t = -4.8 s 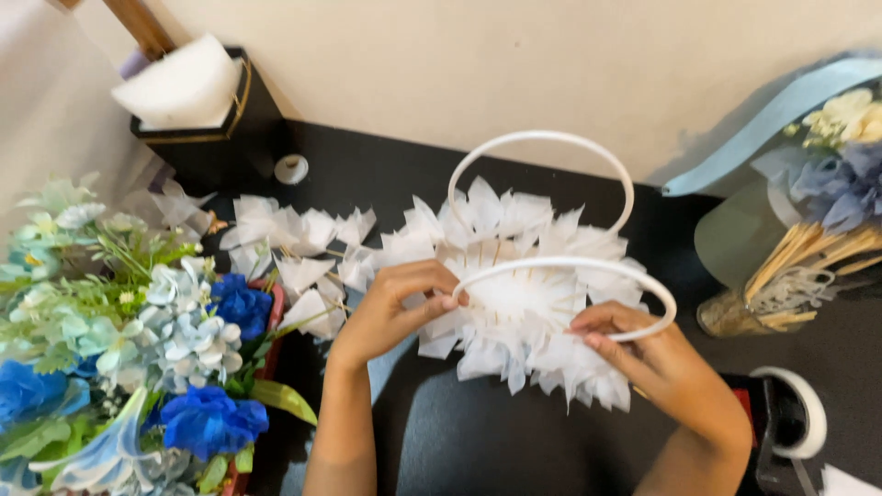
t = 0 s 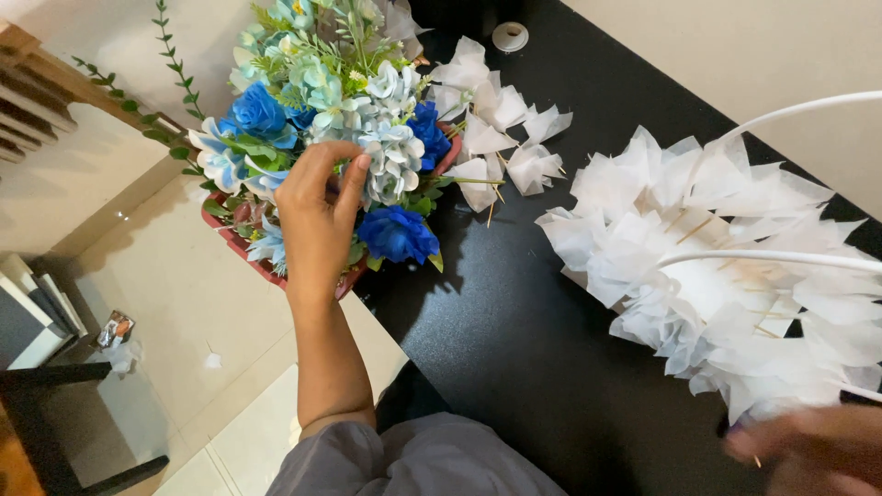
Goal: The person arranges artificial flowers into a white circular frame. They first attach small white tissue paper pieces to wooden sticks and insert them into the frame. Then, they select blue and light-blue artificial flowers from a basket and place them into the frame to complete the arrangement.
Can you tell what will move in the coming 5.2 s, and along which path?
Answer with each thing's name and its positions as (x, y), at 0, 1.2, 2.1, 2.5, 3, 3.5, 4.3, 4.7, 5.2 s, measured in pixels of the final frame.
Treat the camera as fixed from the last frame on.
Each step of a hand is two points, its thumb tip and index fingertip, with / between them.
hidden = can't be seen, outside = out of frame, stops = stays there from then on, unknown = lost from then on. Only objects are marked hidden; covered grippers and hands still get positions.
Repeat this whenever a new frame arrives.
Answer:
light-blue hydrangea stem: (390, 163) (410, 173) (430, 192) (411, 171) (404, 159) (388, 142) (421, 155) (404, 158) (417, 168)
left hand: (362, 156)/(364, 160) (384, 166)/(387, 168) (395, 187)/(396, 187) (371, 167)/(377, 171) (363, 163)/(369, 171) (354, 162)/(366, 165) (355, 159)/(370, 152) (347, 159)/(353, 143) (244, 148)/(259, 132)
right hand: (774, 468)/(812, 386) (416, 190)/(419, 187) (421, 231)/(444, 186) (420, 222)/(429, 209) (411, 193)/(407, 172) (390, 186)/(397, 152) (439, 175)/(445, 188) (413, 180)/(424, 183) (429, 186)/(436, 190)

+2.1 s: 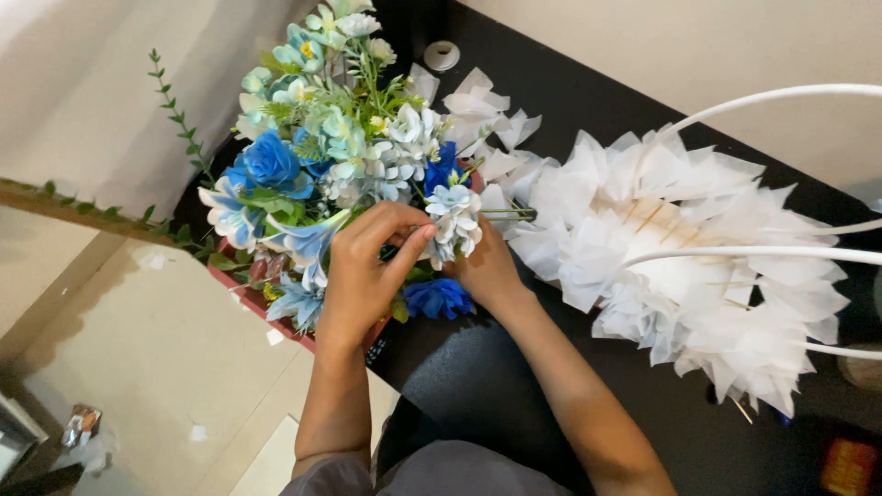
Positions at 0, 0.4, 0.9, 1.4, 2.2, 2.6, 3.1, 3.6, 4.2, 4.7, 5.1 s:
light-blue hydrangea stem: (452, 222) (436, 205) (433, 195) (419, 181) (447, 190) (431, 194) (436, 201) (453, 204) (525, 223) (561, 198) (625, 152)
left hand: (433, 221)/(433, 221) (403, 205)/(408, 208) (398, 202)/(400, 208) (392, 202)/(398, 204) (389, 199)/(402, 191) (378, 200)/(381, 185) (284, 199)/(293, 183) (303, 199)/(315, 189) (471, 234)/(482, 212) (531, 225)/(530, 231) (597, 213)/(567, 229)
right hand: (433, 259)/(449, 214) (438, 251)/(446, 237) (434, 224)/(427, 206) (414, 220)/(418, 189) (454, 205)/(460, 217) (432, 212)/(443, 214) (445, 216)/(452, 219) (468, 220)/(465, 203) (518, 236)/(524, 205) (581, 267)/(599, 225) outside

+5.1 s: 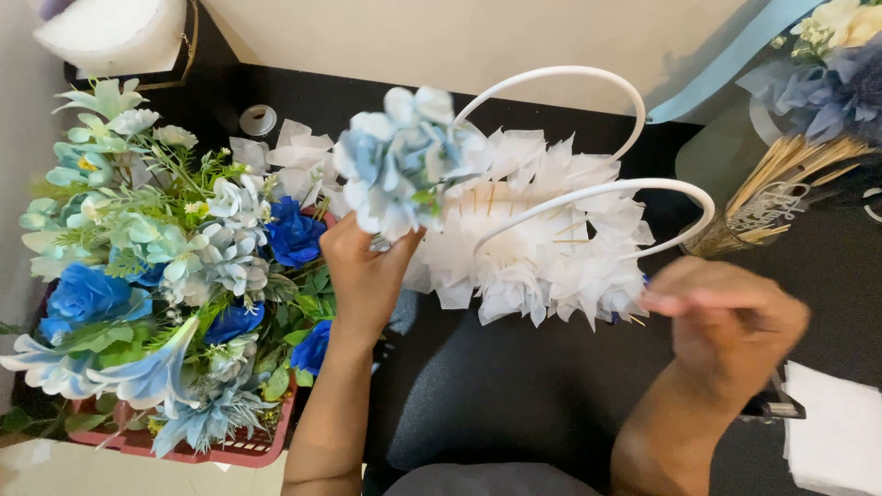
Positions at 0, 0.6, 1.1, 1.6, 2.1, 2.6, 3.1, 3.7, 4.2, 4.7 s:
light-blue hydrangea stem: (407, 161) (544, 195) (543, 203) (548, 191) (536, 202) (541, 194) (530, 209) (529, 209) (528, 209) (535, 199)
left hand: (418, 218)/(397, 243) (507, 228)/(503, 223) (510, 226)/(504, 223) (493, 238)/(481, 252) (482, 230)/(484, 218) (477, 229)/(480, 228) (477, 232)/(480, 229) (478, 231)/(480, 225) (422, 243)/(429, 216) (239, 288)/(238, 269)
right hand: (699, 307)/(683, 296) (567, 231)/(579, 229) (546, 222)/(556, 228) (548, 214)/(562, 224) (545, 220)/(569, 225) (523, 228)/(554, 223) (532, 239)/(554, 233) (524, 241)/(546, 234) (539, 236)/(544, 239) (584, 202)/(577, 177)

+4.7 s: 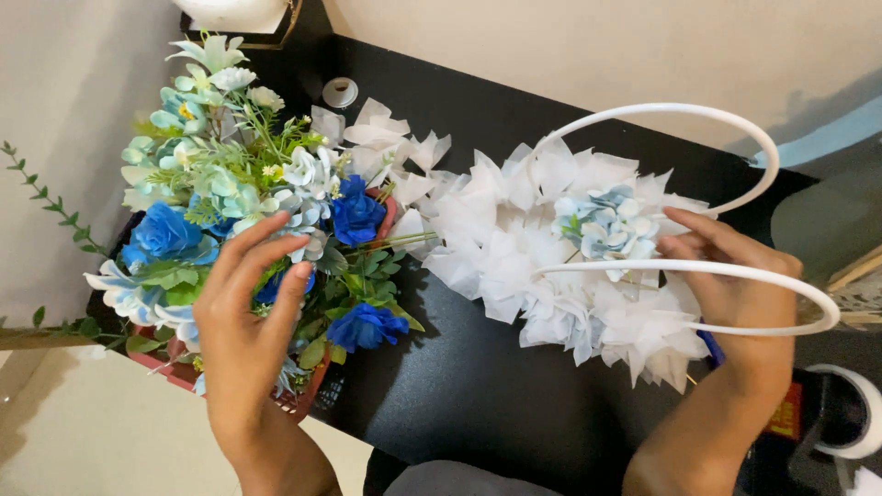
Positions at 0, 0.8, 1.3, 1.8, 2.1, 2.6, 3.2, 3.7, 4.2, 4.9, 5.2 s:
white tissue-trimmed frame with hoop handles: (579, 259) (599, 256) (602, 254) (604, 253) (603, 250) (600, 247) stops
pale blue and white hydrangea stem: (287, 231) (287, 231) (287, 231) (287, 231) (281, 228) (286, 227) (270, 218) (274, 218) (292, 238) (311, 245) (295, 233)
left hand: (305, 261)/(307, 241) (277, 229)/(260, 198) (255, 223)/(258, 239) (293, 251)/(247, 223) (285, 243)/(261, 235) (299, 256)/(254, 221) (259, 236)/(255, 229) (254, 230)/(258, 227) (230, 240)/(242, 232) (268, 281)/(297, 236) (281, 250)/(289, 238)
right hand: (672, 243)/(670, 214) (723, 244)/(717, 230) unknown

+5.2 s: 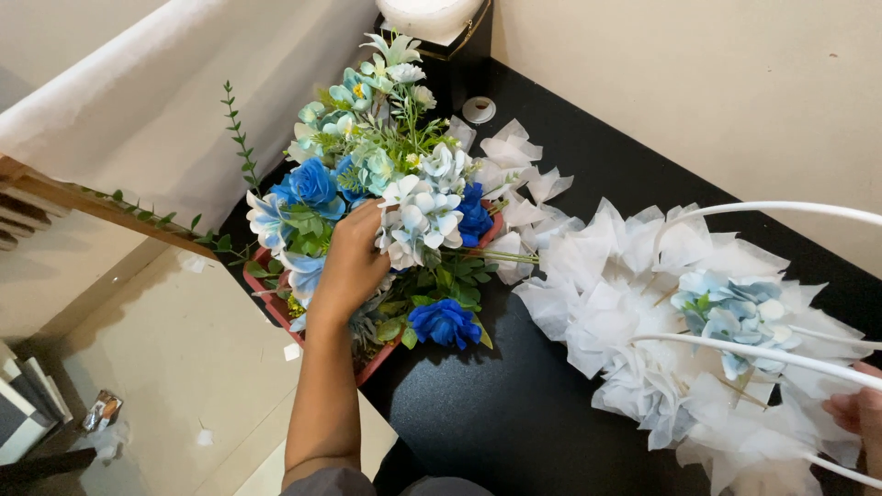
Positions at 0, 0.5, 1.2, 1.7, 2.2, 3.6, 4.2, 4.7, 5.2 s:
white tissue-trimmed frame with hoop handles: (693, 333) (693, 333) (709, 335) (735, 341) (733, 337) (743, 348) (725, 348) (710, 343) (696, 338)
pale blue and white hydrangea stem: (418, 222) (441, 222) (508, 203) (540, 226) (439, 191) (679, 291) (686, 293) (695, 299) (698, 292)
left hand: (402, 232)/(413, 225) (428, 235)/(434, 230) (499, 232)/(494, 251) (540, 254)/(537, 247) (430, 246)/(441, 199) (642, 301)/(634, 309) (652, 308)/(646, 308) (656, 310)/(635, 317) (651, 303)/(641, 313)
right hand: (862, 380)/(858, 366) (872, 386)/(862, 364) outside/(877, 376) (875, 391)/(871, 372) (865, 381)/(856, 363) (756, 363)/(786, 319) (745, 362)/(755, 370) (715, 355)/(730, 370) (718, 349)/(720, 353)

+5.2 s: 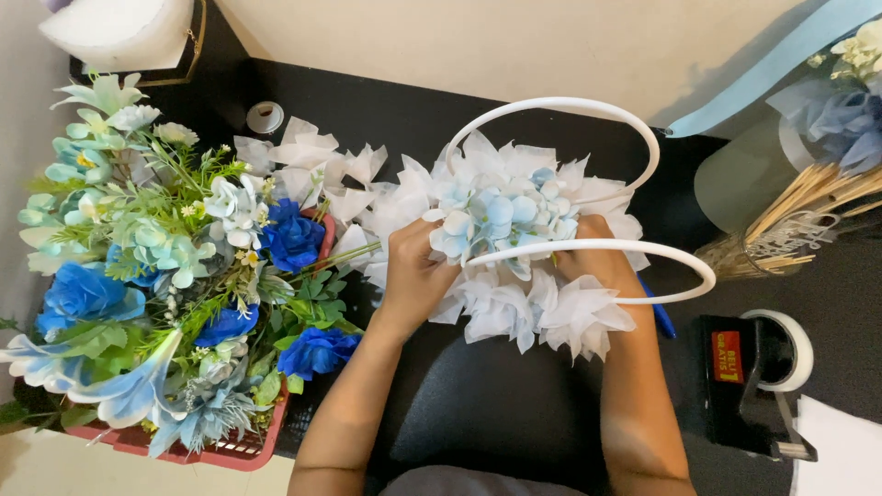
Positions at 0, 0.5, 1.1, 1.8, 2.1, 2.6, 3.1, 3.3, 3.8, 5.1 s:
pale blue and white hydrangea stem: (485, 215) (499, 205) (505, 221) (513, 229) (515, 225) (511, 227) (509, 231) (515, 228) stops
left hand: (466, 239)/(462, 251) (479, 235)/(477, 239) (465, 247)/(468, 252) (477, 252)/(479, 257) (490, 263)/(492, 231) (486, 262)/(499, 171) (469, 251)/(484, 163) (467, 226)/(477, 161) (478, 220)/(483, 176) (181, 277)/(186, 260)
right hand: (544, 243)/(548, 245) (540, 249)/(542, 247) (541, 250)/(540, 246) (538, 249)/(536, 239) (537, 249)/(543, 244) (534, 245)/(537, 228) (526, 253)/(537, 245) (538, 257)/(549, 247) (575, 218)/(558, 191) (627, 241)/(629, 223)

